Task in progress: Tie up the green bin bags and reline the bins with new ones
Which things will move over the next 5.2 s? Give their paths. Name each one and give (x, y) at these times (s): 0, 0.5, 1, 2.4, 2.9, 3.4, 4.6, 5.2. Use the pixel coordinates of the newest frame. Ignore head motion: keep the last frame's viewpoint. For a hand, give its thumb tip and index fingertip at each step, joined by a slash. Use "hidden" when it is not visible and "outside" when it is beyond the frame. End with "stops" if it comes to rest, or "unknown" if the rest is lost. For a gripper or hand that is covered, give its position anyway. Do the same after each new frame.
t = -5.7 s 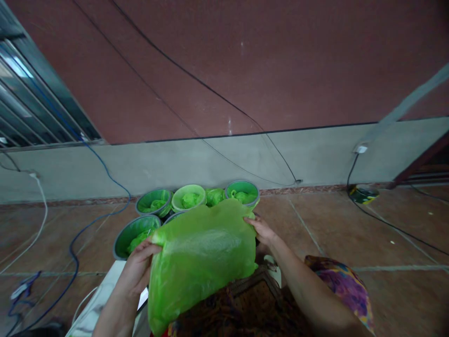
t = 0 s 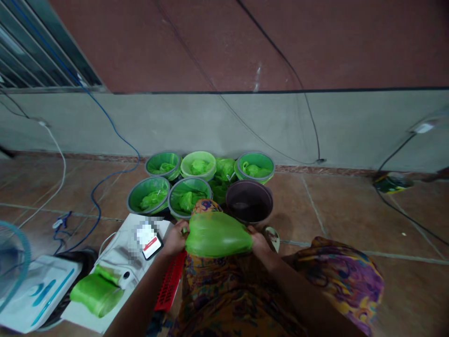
green plastic bin bag: (217, 235) (217, 234) (242, 196) (248, 198) (251, 198) (256, 204) (254, 205) (250, 206)
left hand: (191, 234)/(188, 235) (198, 232)/(197, 231) (219, 188)/(225, 186) (252, 192)/(245, 203) (250, 212)/(243, 215) (231, 191)/(229, 192) (221, 185)/(221, 185) (239, 182)/(238, 185)

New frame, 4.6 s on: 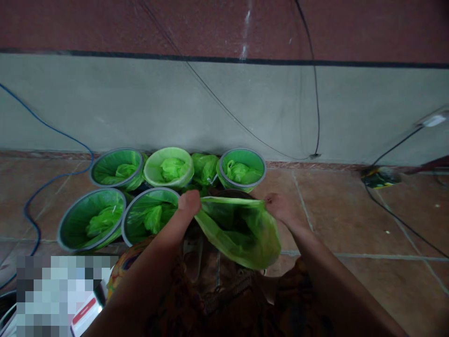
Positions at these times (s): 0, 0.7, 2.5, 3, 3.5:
green plastic bin bag: (240, 230) (235, 230) (232, 218) stops
left hand: (196, 203)/(197, 202) (220, 197)/(220, 199) unknown
right hand: (264, 205)/(263, 205) (259, 205)/(258, 203) (264, 207)/(263, 211) (263, 212)/(262, 218) (259, 231)/(259, 234)

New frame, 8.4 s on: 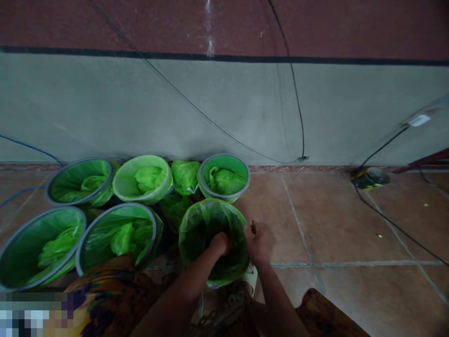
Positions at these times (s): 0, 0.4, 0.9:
left hand: (231, 245)/(230, 245) (227, 216)/(220, 215) (230, 225)/(230, 228)
right hand: (246, 226)/(249, 220) (235, 207)/(231, 204) (238, 217)/(235, 211)

